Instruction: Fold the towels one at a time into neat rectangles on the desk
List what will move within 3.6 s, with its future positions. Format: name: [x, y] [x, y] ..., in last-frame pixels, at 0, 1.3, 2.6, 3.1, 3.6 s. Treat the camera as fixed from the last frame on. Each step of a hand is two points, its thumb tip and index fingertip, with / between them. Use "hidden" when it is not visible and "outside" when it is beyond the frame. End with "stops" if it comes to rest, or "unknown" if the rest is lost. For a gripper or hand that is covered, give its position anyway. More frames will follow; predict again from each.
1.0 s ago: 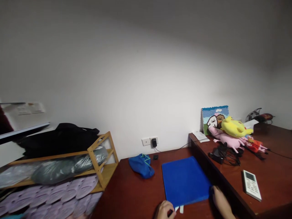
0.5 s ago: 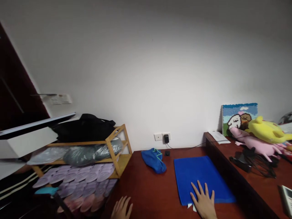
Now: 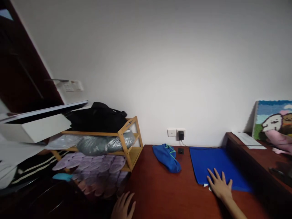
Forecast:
blue towel with green trim: [167, 158] outside hidden hidden outside
left hand: [134, 203]/[134, 194] outside unknown
right hand: [209, 179]/[209, 171] outside unknown

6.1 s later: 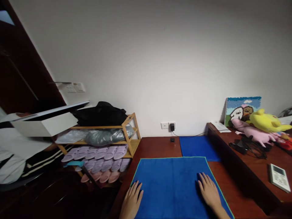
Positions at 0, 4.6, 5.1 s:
blue towel with green trim: [174, 186] [150, 188] [150, 188]
right hand: [198, 182]/[199, 173] [141, 161]/[142, 160] [143, 163]/[141, 163]

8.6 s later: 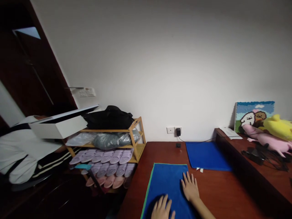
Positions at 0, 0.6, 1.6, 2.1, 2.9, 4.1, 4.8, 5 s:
left hand: [172, 212]/[173, 200] [175, 201]/[175, 187] [163, 172]/[160, 165] [184, 179]/[182, 169] [161, 173]/[158, 166] [168, 183]/[165, 173] [178, 181]/[178, 171] [182, 180]/[182, 171]
right hand: [182, 180]/[185, 173] [186, 174]/[188, 167] [185, 173]/[187, 166] [186, 176]/[187, 168] [184, 174]/[186, 166] [183, 185]/[186, 176] [183, 180]/[185, 171] [182, 178]/[184, 170]

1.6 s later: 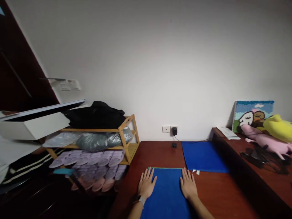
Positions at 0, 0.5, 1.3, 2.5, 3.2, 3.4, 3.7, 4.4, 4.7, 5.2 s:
left hand: [156, 177]/[154, 168] [179, 185]/[178, 174] [154, 178]/[151, 169] [162, 190]/[159, 178] [173, 187]/[173, 176] [177, 186]/[177, 176] [161, 183]/[159, 174] [167, 197]/[166, 183] [169, 208]/[166, 193] [148, 214]/[144, 199]
right hand: [181, 178]/[183, 169] [182, 181]/[183, 172] [179, 178]/[181, 170] [179, 192]/[182, 181] [178, 186]/[180, 175] [178, 183]/[180, 174] [177, 180]/[180, 171] [180, 198]/[182, 185] [181, 197]/[183, 185] [181, 211]/[184, 196]

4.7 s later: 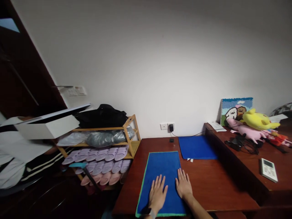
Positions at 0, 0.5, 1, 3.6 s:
left hand: [167, 187]/[165, 176] [150, 192]/[146, 182] [179, 188]/[178, 178] [155, 180]/[154, 174]
right hand: [176, 179]/[178, 170] [176, 188]/[179, 178] [177, 190]/[177, 180] [169, 167]/[172, 160]

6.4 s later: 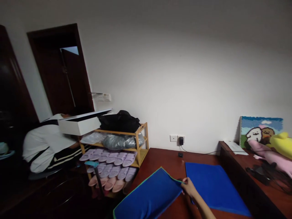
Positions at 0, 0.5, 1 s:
blue towel with green trim: hidden outside [213, 170]

